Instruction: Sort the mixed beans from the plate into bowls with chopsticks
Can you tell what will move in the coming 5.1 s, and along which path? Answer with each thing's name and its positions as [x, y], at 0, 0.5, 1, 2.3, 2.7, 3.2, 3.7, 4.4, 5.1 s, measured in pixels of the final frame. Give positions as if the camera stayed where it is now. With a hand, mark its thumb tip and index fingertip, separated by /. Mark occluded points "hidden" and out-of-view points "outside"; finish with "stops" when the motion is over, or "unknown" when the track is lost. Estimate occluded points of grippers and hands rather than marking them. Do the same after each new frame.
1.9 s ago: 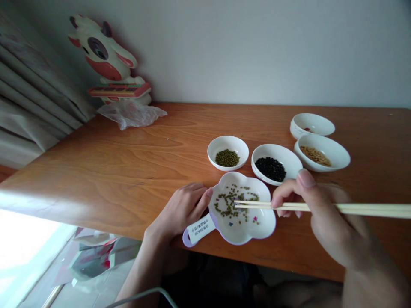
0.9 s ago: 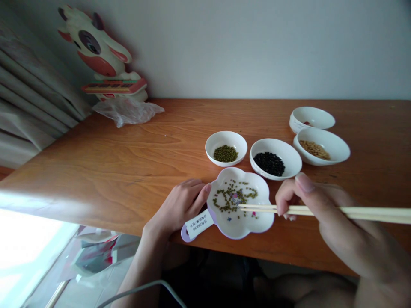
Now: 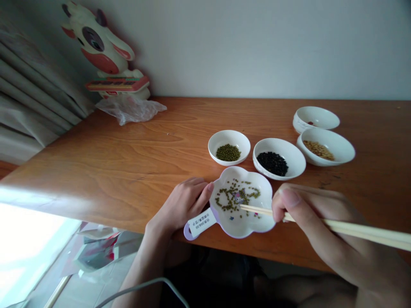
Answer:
pair of wooden chopsticks: [311, 222] [311, 221] [311, 221] [311, 217] [309, 215] [309, 215] [307, 214] [307, 209] [307, 208]
right hand: [282, 198]/[282, 222] [295, 194]/[285, 222] [296, 191]/[285, 223] [282, 190]/[273, 217] [288, 190]/[268, 211] [293, 192]/[282, 215] [294, 187]/[279, 215] [308, 178]/[282, 215] [295, 181]/[275, 214]

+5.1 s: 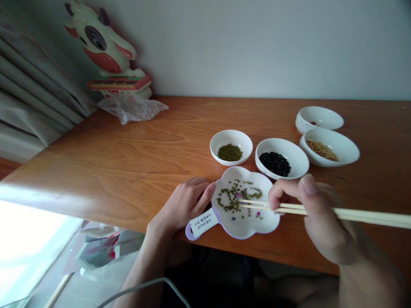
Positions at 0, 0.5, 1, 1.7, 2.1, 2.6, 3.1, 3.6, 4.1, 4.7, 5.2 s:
pair of wooden chopsticks: [312, 210] [311, 209] [311, 209] [311, 210] [311, 207] [313, 202] [316, 156] [333, 196] [306, 222] [297, 220] [294, 219]
left hand: [216, 187]/[208, 203] [216, 187]/[209, 203] [216, 187]/[209, 203] [216, 188]/[209, 203] [215, 187]/[208, 202] [216, 187]/[207, 203] [216, 186]/[207, 202] [214, 187]/[206, 204] [214, 187]/[208, 204] [201, 189]/[201, 213] [217, 228]/[211, 205]
right hand: [300, 182]/[279, 215] [297, 181]/[277, 214] [308, 180]/[279, 214] [307, 181]/[278, 214] [304, 177]/[278, 213] [372, 172]/[292, 206] [396, 117]/[294, 152] [358, 163]/[307, 199] [330, 203]/[298, 222] [297, 208]/[290, 223] [295, 209]/[288, 222]

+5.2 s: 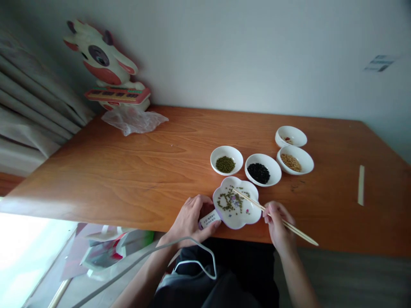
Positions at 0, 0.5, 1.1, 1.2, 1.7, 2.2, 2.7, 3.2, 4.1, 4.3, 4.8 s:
pair of wooden chopsticks: [270, 213] [271, 214] [272, 215] [273, 214] [276, 216] [277, 223] [273, 209] [271, 227] stops
left hand: [219, 223]/[213, 207] [210, 212]/[216, 202] [217, 218]/[219, 201] [216, 217]/[218, 199] [221, 188]/[208, 194] [222, 189]/[209, 196] [223, 189]/[211, 197] [222, 189]/[210, 197] [222, 184]/[210, 194] [221, 189]/[209, 193] [220, 191]/[208, 196]

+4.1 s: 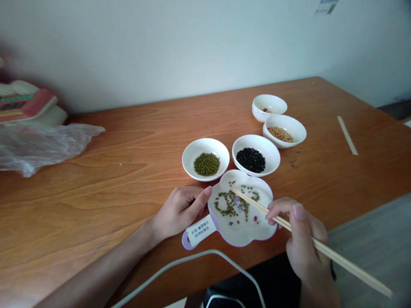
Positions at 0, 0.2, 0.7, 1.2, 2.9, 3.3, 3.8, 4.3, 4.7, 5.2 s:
pair of wooden chopsticks: [294, 229] [295, 227] [299, 232] [297, 227] [288, 212] [292, 220] [294, 222] [282, 216] [279, 217] [279, 240]
flower-shaped white and purple plate with handle: [241, 209] [241, 209] [240, 218] [241, 214] [240, 223] [239, 226] [240, 226] [238, 217] stops
left hand: [211, 193]/[200, 213] [213, 200]/[198, 213] [212, 204]/[198, 219] [213, 211]/[201, 228] [211, 196]/[197, 233] [209, 196]/[197, 233] [212, 197]/[198, 233] [211, 202]/[192, 222] stops
right hand: [295, 211]/[271, 220] [298, 208]/[272, 219] [304, 207]/[277, 227] [307, 202]/[282, 226] [314, 201]/[290, 215] [312, 203]/[293, 219] [313, 204]/[293, 220] [303, 202]/[280, 215] [299, 202]/[276, 215] [299, 234]/[259, 233]

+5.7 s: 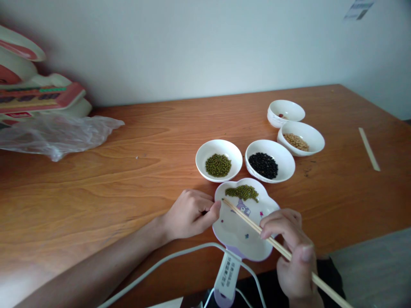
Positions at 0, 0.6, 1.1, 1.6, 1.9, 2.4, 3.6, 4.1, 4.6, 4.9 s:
pair of wooden chopsticks: [281, 248] [277, 246] [281, 247] [291, 245] [310, 239] [306, 238] [306, 246] [314, 228] [312, 252] [304, 248]
right hand: [307, 252]/[262, 242] [296, 243]/[258, 239] [296, 235]/[259, 237] [322, 241]/[271, 237] [381, 245]/[304, 235] [371, 246]/[290, 231] [398, 276]/[301, 247] outside/[298, 221] [407, 294]/[300, 250] [366, 269]/[292, 245]

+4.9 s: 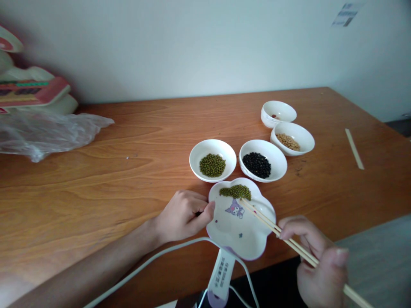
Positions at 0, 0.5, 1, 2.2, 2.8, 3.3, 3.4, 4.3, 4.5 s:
pair of wooden chopsticks: [295, 246] [294, 245] [293, 245] [313, 247] [316, 249] [317, 232] [310, 218] [293, 243] [293, 243]
right hand: [352, 263]/[284, 243] [347, 258]/[282, 241] [347, 258]/[281, 240] [364, 267]/[303, 242] [361, 261]/[301, 247] unknown

